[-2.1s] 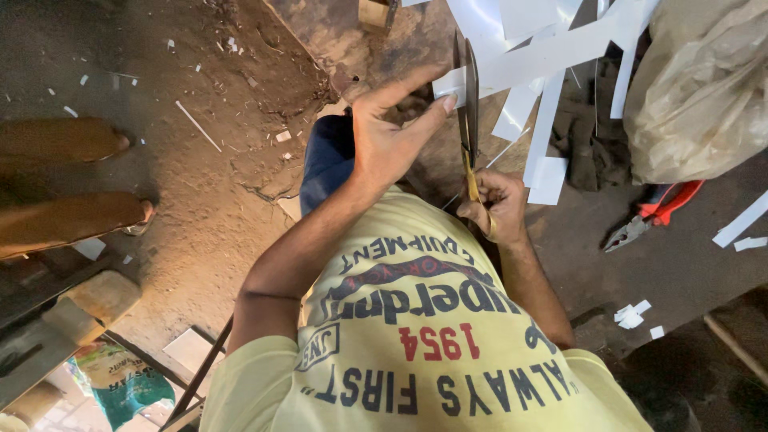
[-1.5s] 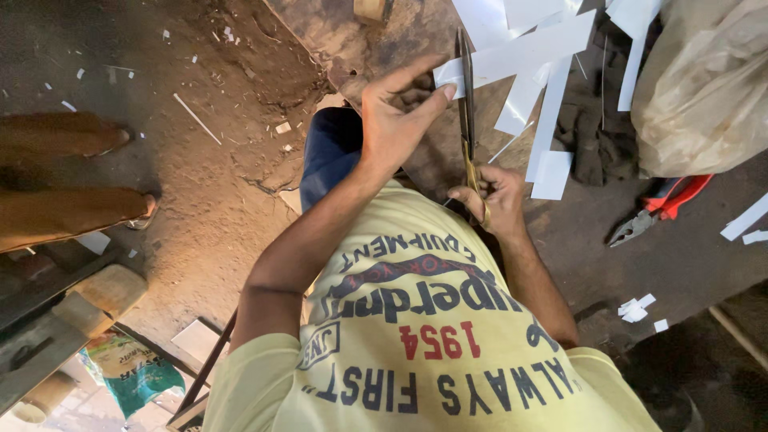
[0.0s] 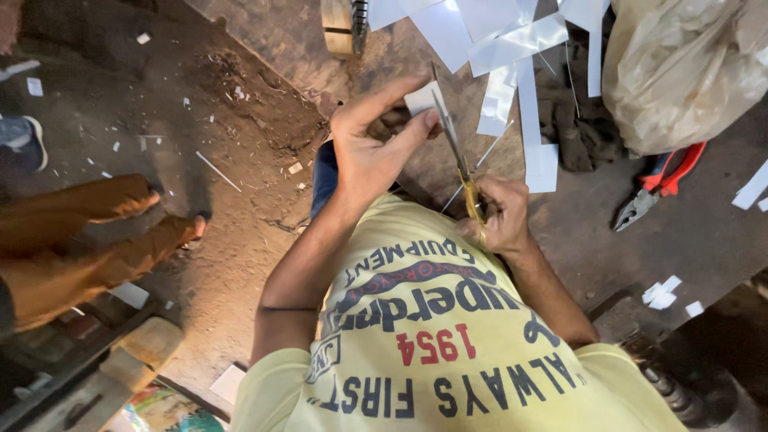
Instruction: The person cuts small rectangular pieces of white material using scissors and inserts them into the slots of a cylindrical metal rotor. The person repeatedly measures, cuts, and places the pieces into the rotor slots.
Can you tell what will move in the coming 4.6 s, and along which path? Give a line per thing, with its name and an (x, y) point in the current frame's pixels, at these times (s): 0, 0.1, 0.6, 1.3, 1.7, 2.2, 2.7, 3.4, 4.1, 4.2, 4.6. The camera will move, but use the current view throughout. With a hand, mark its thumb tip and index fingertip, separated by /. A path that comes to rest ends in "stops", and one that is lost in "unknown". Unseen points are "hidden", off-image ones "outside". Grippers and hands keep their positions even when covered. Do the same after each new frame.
brass-handled scissors: (460, 166) (460, 165) (452, 172) (457, 156) (465, 149) (465, 149) (465, 149) (465, 149) (461, 151) (462, 148) (459, 184)
long white strip: (518, 43) (518, 43) (518, 43) (518, 43) (518, 43) (497, 67) (450, 121) (473, 86) (491, 83) stops
small white rectangular piece: (421, 101) (422, 109) (416, 123) (404, 112) (382, 131) (407, 129) (420, 129) (411, 126) (402, 118) (400, 116) (400, 111)
left hand: (431, 117)/(425, 79) (429, 125)/(424, 88) (424, 138)/(414, 105) (409, 124)/(401, 90) (378, 137)/(384, 123) (404, 133)/(396, 100) (416, 134)/(412, 103) (409, 133)/(405, 104) (403, 130)/(399, 107) (403, 126)/(393, 98) (406, 128)/(395, 91)
right hand: (462, 234)/(477, 203) (457, 234)/(476, 202) (447, 235)/(475, 208) (453, 196)/(471, 189) (498, 160)/(497, 151) (505, 71)/(497, 58) (448, 112)/(443, 84) (475, 91)/(470, 71) (478, 197)/(479, 166) (479, 195)/(485, 169) (463, 243)/(467, 216)

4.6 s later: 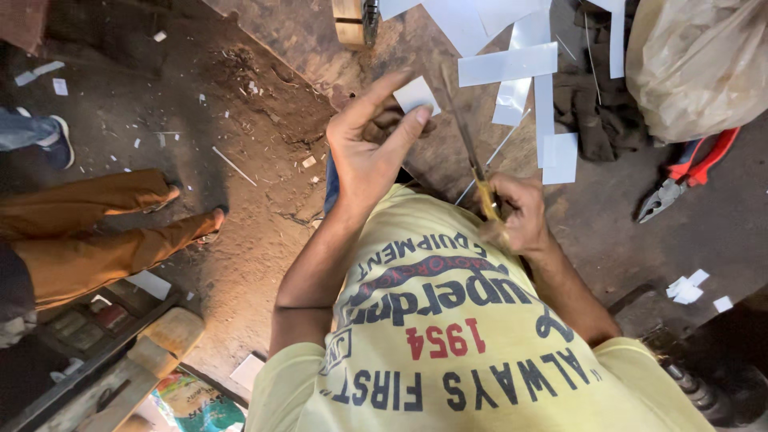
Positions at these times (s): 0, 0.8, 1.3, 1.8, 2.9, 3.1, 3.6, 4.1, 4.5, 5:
brass-handled scissors: (478, 172) (464, 180) (463, 184) (462, 186) (481, 154) stops
long white strip: (508, 65) (508, 65) (508, 65) (508, 65) (503, 58) (492, 91) (488, 126) (479, 127) (473, 127) (464, 135)
small white rectangular piece: (416, 97) (428, 132) (425, 136) (421, 137) (392, 134) (406, 133) (415, 126) (423, 119) (421, 125) (441, 131)
left hand: (422, 114)/(411, 76) (428, 145)/(422, 115) (431, 148)/(425, 123) (430, 148)/(422, 123) (410, 141)/(404, 139) (423, 127)/(415, 129) (406, 107)/(421, 95) (432, 125)/(437, 106) (425, 116)/(422, 101) (436, 131)/(437, 118)
right hand: (481, 232)/(485, 205) (465, 246)/(488, 207) (456, 237)/(487, 212) (454, 226)/(489, 216) (498, 73)/(495, 58) (489, 92)/(486, 64) (480, 129)/(474, 110) (474, 130)/(471, 105) (476, 128)/(469, 99) (473, 132)/(465, 98)

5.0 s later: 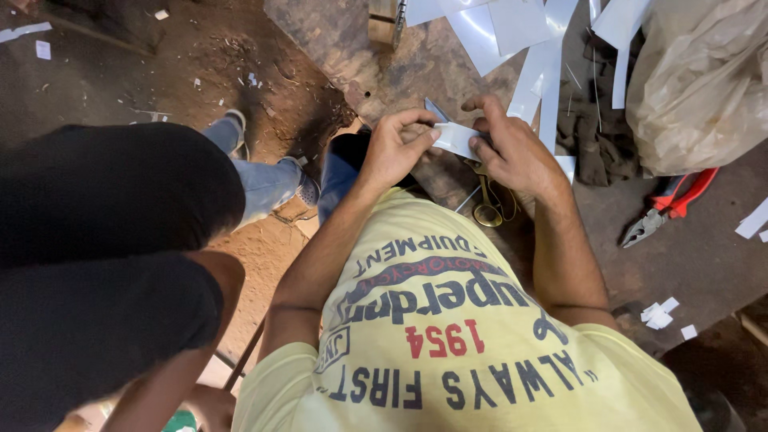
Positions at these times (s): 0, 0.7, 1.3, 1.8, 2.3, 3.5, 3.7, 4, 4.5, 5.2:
brass-handled scissors: (479, 168) (479, 168) (496, 205) (473, 175) (468, 167) (512, 115) stops
slotted cylindrical metal rotor: (386, 22) (386, 22) (386, 22) (386, 22) (386, 22) (386, 22) outside (361, 37) (336, 70) (346, 91)
long white strip: (466, 142) (473, 126) (483, 96) (494, 82) (491, 82) (467, 80) stops
small white rectangular piece: (443, 136) (440, 126) (444, 102) (450, 92) (447, 95) (357, 1) (349, 4) (337, 8) (296, 56) hidden
small white rectangular piece: hidden hidden hidden hidden hidden (470, 108) (464, 122) (447, 125) (364, 100) (385, 112)
left hand: (438, 135)/(441, 123) (434, 132)/(432, 109) (434, 108)/(431, 86) (440, 98)/(434, 77) (439, 100)/(434, 80) (403, 62)/(368, 25) outside (372, 43)/(348, 8) (332, 85)/(320, 57) (337, 90)/(326, 71)
right hand: (475, 139)/(472, 107) (505, 195)/(503, 169) (507, 235)/(504, 243) (488, 216)/(472, 219) (460, 206)/(469, 215) (477, 120)/(480, 107) (461, 134)/(465, 118) (445, 139)/(450, 122) (372, 110)/(373, 105) (386, 109)/(393, 112)

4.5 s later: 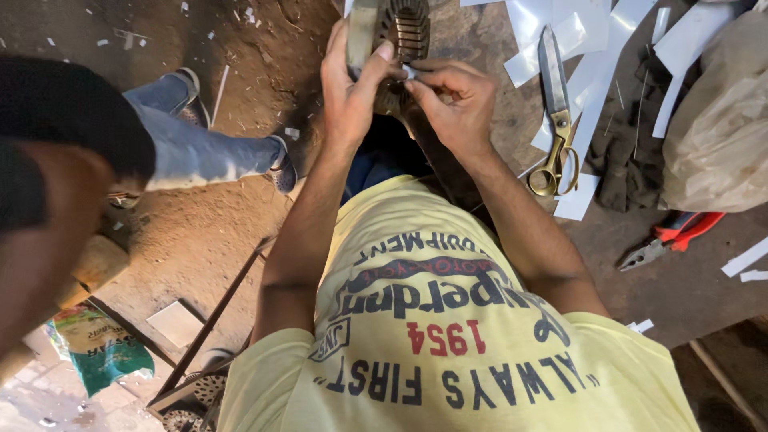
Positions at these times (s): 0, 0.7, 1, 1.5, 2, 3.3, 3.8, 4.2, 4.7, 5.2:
slotted cylindrical metal rotor: (389, 34) (395, 60) (393, 63) (393, 62) (399, 62) (431, 59) (385, 50) (390, 64) (388, 71) (388, 74)
small white rectangular piece: (348, 7) hidden hidden hidden hidden (390, 25) hidden hidden hidden hidden
small white rectangular piece: (409, 73) (425, 90) (423, 90) (424, 88) (419, 91) (438, 88) (446, 79) (418, 91) (423, 82) (418, 83)
left hand: (384, 51)/(375, 14) (387, 58)/(378, 32) (387, 57)/(376, 34) (385, 57)/(372, 29) (379, 57)/(374, 26) (422, 82)/(399, 27) (342, 32)/outside (347, 39)/(351, 38) (355, 44)/(352, 52) (361, 48)/(355, 60)
right hand: (416, 87)/(419, 81) (427, 86)/(434, 92) (425, 104)/(430, 92) (431, 95)/(441, 77) (429, 93)/(445, 62) (444, 98)/(444, 79) (444, 94)/(448, 81) (426, 94)/(433, 93) (424, 96)/(428, 88) (428, 89)/(431, 80)

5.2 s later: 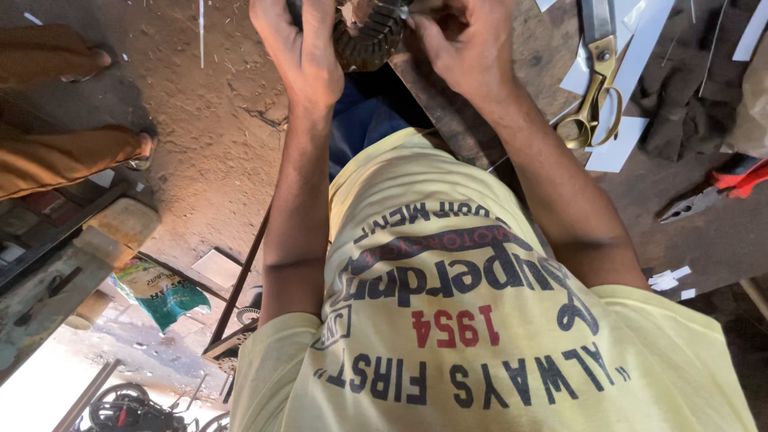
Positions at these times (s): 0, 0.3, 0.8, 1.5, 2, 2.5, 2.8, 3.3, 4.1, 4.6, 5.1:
brass-handled scissors: (602, 55) (602, 55) (602, 55) (602, 55) (602, 55) (602, 55) (602, 55) (588, 61) (513, 144) (506, 123) (525, 133)
slotted cylindrical metal rotor: (356, 18) (372, 19) outside outside stops
long white strip: (546, 4) (546, 4) (546, 4) hidden hidden (443, 30) (427, 60) (452, 75) (542, 15) (543, 17) (568, 13)
small white rectangular piece: hidden hidden hidden outside (312, 46) (378, 84) (406, 64) (420, 71) (483, 16) (479, 19) (480, 29)
left hand: outside outside outside (441, 103)/outside (336, 82)/(304, 38) (378, 90)/(378, 65) (401, 72)/(392, 39) (414, 81)/(406, 52) (472, 27)/outside (471, 30)/outside (474, 40)/(468, 4)
right hand: (419, 20)/(421, 7) (441, 19)/(450, 3) (474, 41)/(480, 15) (477, 119)/(481, 87) (514, 78)/(534, 20) (440, 101)/(451, 34) (419, 128)/(424, 67) (567, 130)/(590, 90) (524, 191)/(508, 200) (487, 166)/(498, 185) (501, 157)/(512, 163)

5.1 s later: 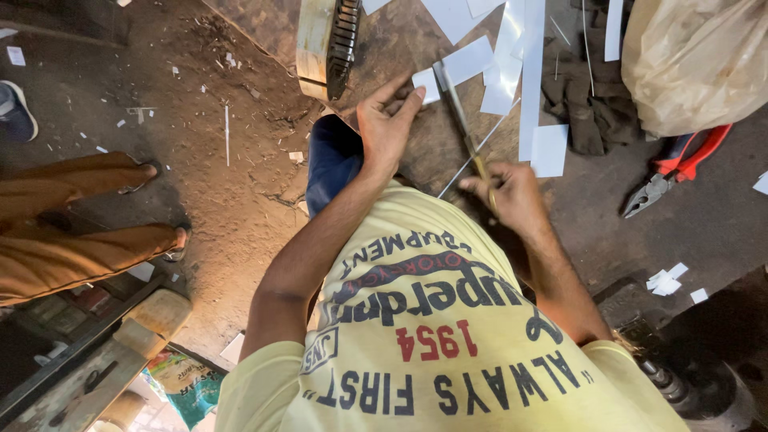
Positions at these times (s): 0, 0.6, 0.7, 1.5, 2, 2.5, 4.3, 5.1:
brass-handled scissors: (474, 156) (497, 98) (497, 98) (497, 98) (497, 98) (497, 98) (497, 98) (491, 109)
slotted cylindrical metal rotor: (328, 43) (328, 43) (328, 43) (337, 66) (319, 78) (317, 81) hidden hidden
small white rectangular piece: (425, 86) (418, 120) (368, 118) (309, 24) hidden hidden hidden hidden
small white rectangular piece: hidden (468, 117) (470, 122) (392, 104) (371, 88) (357, 99) hidden hidden
left hand: (421, 95)/(412, 72) (402, 136)/(409, 121) (374, 128)/(373, 114) (344, 61)/(333, 48) (304, 60)/(299, 49) (294, 57)/(297, 68) unknown
right hand: (466, 181)/(478, 186) (471, 119)/(476, 105) (475, 124)/(478, 110) (396, 117)/(399, 104) (375, 90)/(381, 89) (368, 97)/(373, 98) (419, 131)/(435, 99) (411, 125)/(416, 98)

